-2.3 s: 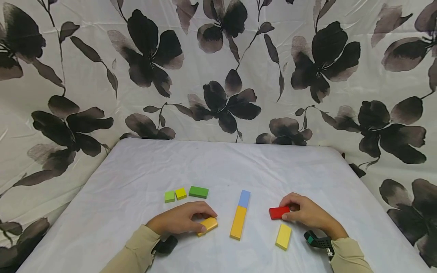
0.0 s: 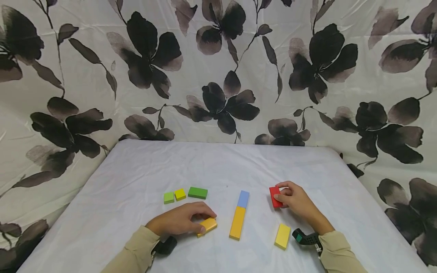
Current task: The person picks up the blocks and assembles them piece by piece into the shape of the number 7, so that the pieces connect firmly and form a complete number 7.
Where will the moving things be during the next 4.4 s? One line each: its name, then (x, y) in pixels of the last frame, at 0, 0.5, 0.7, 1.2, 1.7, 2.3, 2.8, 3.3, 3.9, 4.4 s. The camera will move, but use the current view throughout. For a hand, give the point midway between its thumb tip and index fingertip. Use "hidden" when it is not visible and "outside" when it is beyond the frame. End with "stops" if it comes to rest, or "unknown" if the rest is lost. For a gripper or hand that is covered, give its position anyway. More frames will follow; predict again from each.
red rectangular block: (276, 197) (272, 193) (270, 190) (265, 187) (261, 184) (258, 181) (256, 180) (253, 179) (252, 179) (250, 181)
right hand: (268, 190) (265, 187) (263, 185) (257, 182) (255, 178) (251, 175) (250, 175) (247, 174) (247, 175) (244, 177)

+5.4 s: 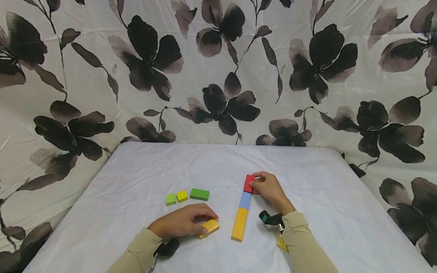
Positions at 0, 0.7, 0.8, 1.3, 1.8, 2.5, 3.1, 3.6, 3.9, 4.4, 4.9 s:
right hand: (244, 179) (244, 180) (244, 180) (244, 180) (244, 181) (247, 179) (259, 183) (267, 192) (270, 197) (272, 208) (273, 219)

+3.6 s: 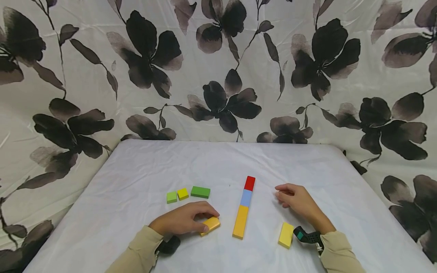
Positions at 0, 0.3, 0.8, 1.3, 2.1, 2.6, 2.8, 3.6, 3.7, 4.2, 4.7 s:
pale yellow rectangular block: (286, 235) (286, 235) (286, 235) (286, 235) (285, 238) (285, 237) (286, 237) (286, 235) (286, 235) (286, 231) (286, 224)
right hand: (268, 190) (271, 195) (273, 206) (274, 217) (273, 226) (275, 226) (275, 226) (276, 227) (276, 227) (278, 225) (276, 217)

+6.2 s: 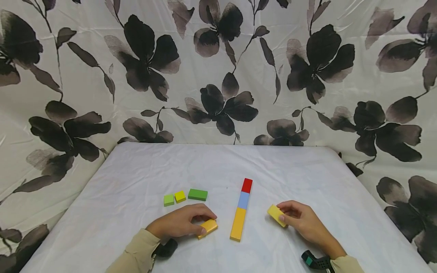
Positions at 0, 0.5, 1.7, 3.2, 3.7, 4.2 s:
pale yellow rectangular block: (278, 216) (277, 215) (273, 211) (266, 194) (265, 191) (262, 187)
right hand: (271, 211) (269, 210) (265, 206) (259, 190) (257, 187) (256, 183)

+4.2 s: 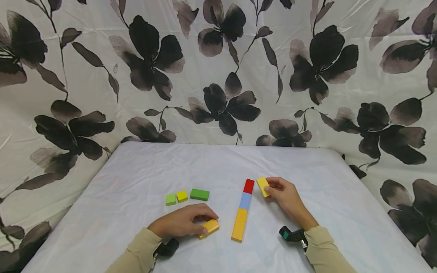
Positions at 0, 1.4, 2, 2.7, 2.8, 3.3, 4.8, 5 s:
pale yellow rectangular block: (264, 187) (261, 179) (261, 176) (260, 175) (260, 174) (259, 172) (255, 171) (255, 171)
right hand: (258, 183) (255, 173) (255, 171) (254, 169) (255, 168) (253, 167) (251, 165) (250, 165)

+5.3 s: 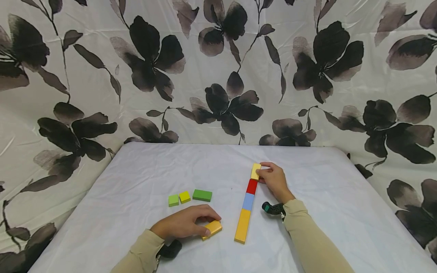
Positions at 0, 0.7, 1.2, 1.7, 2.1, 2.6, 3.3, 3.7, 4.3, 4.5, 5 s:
right hand: (251, 166) (251, 167) (251, 168) (251, 168) (250, 169) (250, 170) (250, 174) (249, 180) (246, 187) (246, 190) (244, 194)

